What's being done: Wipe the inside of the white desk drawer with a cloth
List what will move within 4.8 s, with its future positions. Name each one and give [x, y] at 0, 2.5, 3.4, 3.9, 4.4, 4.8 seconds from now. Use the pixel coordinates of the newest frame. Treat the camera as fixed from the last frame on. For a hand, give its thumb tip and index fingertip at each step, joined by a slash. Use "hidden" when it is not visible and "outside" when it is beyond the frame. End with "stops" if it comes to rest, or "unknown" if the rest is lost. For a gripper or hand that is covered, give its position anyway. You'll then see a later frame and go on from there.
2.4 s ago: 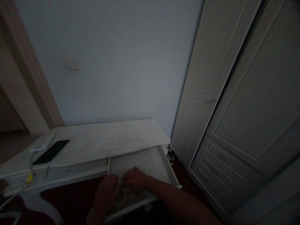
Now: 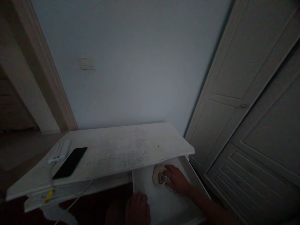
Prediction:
light patterned cloth: [162, 176] [177, 209] [179, 209] [144, 222] [173, 214] outside
left hand: [142, 202]/[147, 200] [132, 190]/[134, 178] [131, 189]/[133, 178] stops
right hand: [167, 183]/[162, 174] [175, 218]/[170, 209] [178, 215]/[177, 214] outside outside/[171, 218] outside

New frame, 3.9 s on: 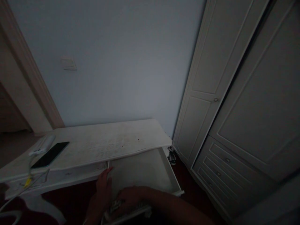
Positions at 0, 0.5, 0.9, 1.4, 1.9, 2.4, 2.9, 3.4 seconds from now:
light patterned cloth: [115, 206] [143, 198] [116, 211] [151, 192] [118, 207] [157, 202] [118, 203] [170, 196]
right hand: [114, 223]/[116, 215] [141, 211]/[141, 201] outside/[110, 212] [154, 206]/[151, 193] outside/[113, 213] outside/[156, 210] outside/[105, 224] [170, 207]/[169, 200]

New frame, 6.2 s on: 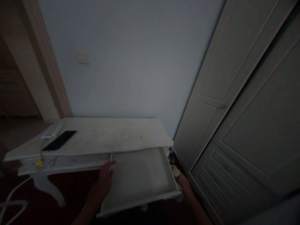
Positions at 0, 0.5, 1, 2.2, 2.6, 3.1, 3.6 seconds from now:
light patterned cloth: [176, 175] [161, 159] [148, 161] [127, 184] [146, 160] [119, 172] [144, 168]
right hand: [176, 173]/[173, 173] [162, 160]/[161, 155] [146, 159]/[146, 155] [126, 191]/[123, 184] [143, 162]/[143, 155] [114, 185]/[113, 177] [144, 173]/[140, 165]

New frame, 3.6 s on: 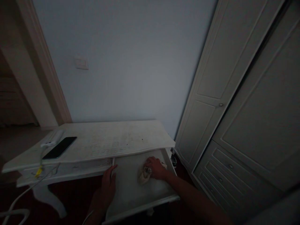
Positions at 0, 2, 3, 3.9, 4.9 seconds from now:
light patterned cloth: [147, 171] [145, 178] [143, 189] [125, 201] [137, 184]
right hand: [147, 177]/[143, 168] [141, 183]/[140, 175] [139, 202]/[137, 196] [123, 210]/[125, 207] [129, 198]/[126, 189]

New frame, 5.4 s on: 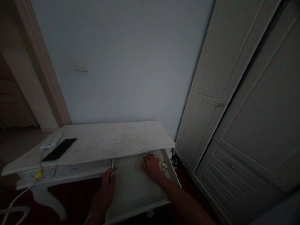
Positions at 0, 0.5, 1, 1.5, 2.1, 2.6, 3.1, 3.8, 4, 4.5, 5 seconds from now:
light patterned cloth: [149, 164] [129, 185] [150, 167] [132, 172] [141, 176] [155, 183] [155, 183] [155, 181] [155, 181] [149, 173] [135, 161]
right hand: [144, 166]/[144, 159] [123, 199]/[121, 188] [149, 169]/[149, 163] [122, 184]/[121, 172] [142, 207]/[141, 189] [136, 213]/[142, 204] [137, 210]/[143, 205] [138, 210]/[144, 207] [138, 208]/[143, 206] stops

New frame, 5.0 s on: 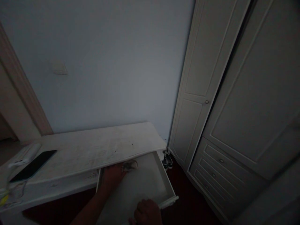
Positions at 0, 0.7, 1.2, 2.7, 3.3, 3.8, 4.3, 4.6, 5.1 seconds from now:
light patterned cloth: [127, 167] [129, 203] [120, 176] [156, 180] [116, 193] [122, 173] [151, 179] [140, 194] [129, 207]
left hand: [125, 170]/[124, 163] [125, 218]/[128, 201] [114, 175]/[123, 168] [153, 181]/[158, 175] [113, 189]/[123, 179] [121, 165]/[127, 158] [150, 176]/[153, 174] [140, 193]/[143, 192] [119, 221]/[128, 210]
right hand: [127, 219]/[137, 215] [127, 216]/[135, 212] [126, 216]/[138, 212] [139, 221]/[145, 207] [141, 216]/[146, 209] stops

